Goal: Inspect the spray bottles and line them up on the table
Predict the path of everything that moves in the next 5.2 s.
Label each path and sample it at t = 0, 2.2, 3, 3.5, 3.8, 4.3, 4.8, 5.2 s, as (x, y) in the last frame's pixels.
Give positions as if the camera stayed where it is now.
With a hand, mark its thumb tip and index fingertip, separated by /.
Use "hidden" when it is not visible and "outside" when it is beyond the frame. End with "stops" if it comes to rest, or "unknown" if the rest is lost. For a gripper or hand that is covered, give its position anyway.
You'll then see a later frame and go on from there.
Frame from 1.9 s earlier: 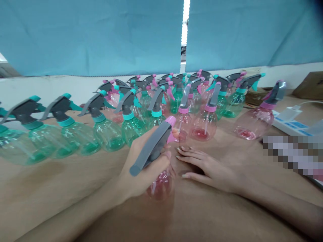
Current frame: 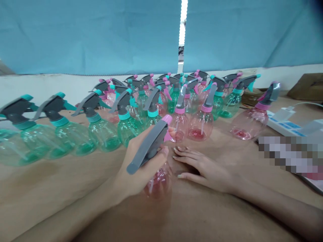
left hand: (166, 150)/(165, 147) (165, 151)/(162, 151) (169, 156)/(176, 135) unknown

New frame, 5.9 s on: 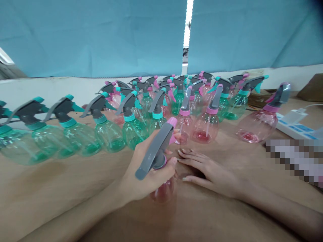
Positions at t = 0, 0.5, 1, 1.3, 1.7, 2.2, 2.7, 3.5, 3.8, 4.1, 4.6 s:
pink spray bottle with grey trigger head: (160, 167) (161, 168) (166, 178) (175, 176) (182, 174) (235, 170) (263, 142) (234, 115) stops
left hand: (174, 159)/(180, 138) (172, 159)/(177, 142) (176, 167)/(178, 159) unknown
right hand: (186, 181)/(176, 160) (185, 180)/(177, 160) (186, 190)/(176, 162) unknown

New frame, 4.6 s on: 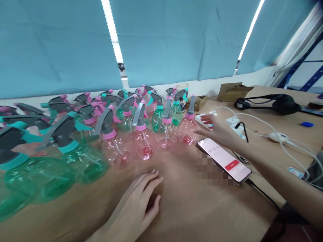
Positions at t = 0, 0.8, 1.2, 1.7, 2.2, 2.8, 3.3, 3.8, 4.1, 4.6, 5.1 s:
pink spray bottle with grey trigger head: (189, 123) (196, 120) (179, 162) (91, 232) outside outside outside outside outside stops
left hand: (153, 195)/(162, 181) (151, 194)/(161, 181) (153, 188)/(151, 162) (101, 211)/(95, 163) (3, 241)/(38, 203) outside/(17, 241) unknown
right hand: (193, 130)/(199, 118) (188, 132)/(194, 116) (173, 192)/(173, 153) outside/(94, 217) outside/(87, 205) outside/(110, 202) (118, 227)/(112, 203) (117, 223)/(111, 209) (117, 223)/(112, 207) stops

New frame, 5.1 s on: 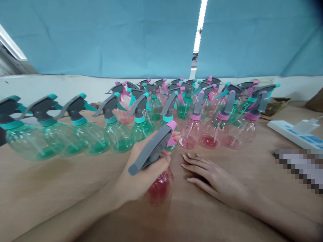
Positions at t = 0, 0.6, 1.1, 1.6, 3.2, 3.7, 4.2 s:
left hand: (167, 156)/(167, 154) (168, 157)/(175, 151) unknown

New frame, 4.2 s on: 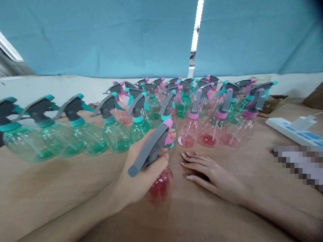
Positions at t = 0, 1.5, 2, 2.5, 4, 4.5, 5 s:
pink spray bottle with grey trigger head: (155, 167) (156, 168) hidden hidden (156, 168) (156, 169) (170, 175)
right hand: (189, 180)/(180, 166) (189, 180)/(181, 167) (189, 179)/(181, 167) (189, 179)/(180, 167) (189, 180)/(180, 167) (189, 179)/(180, 167) (183, 191)/(178, 162)

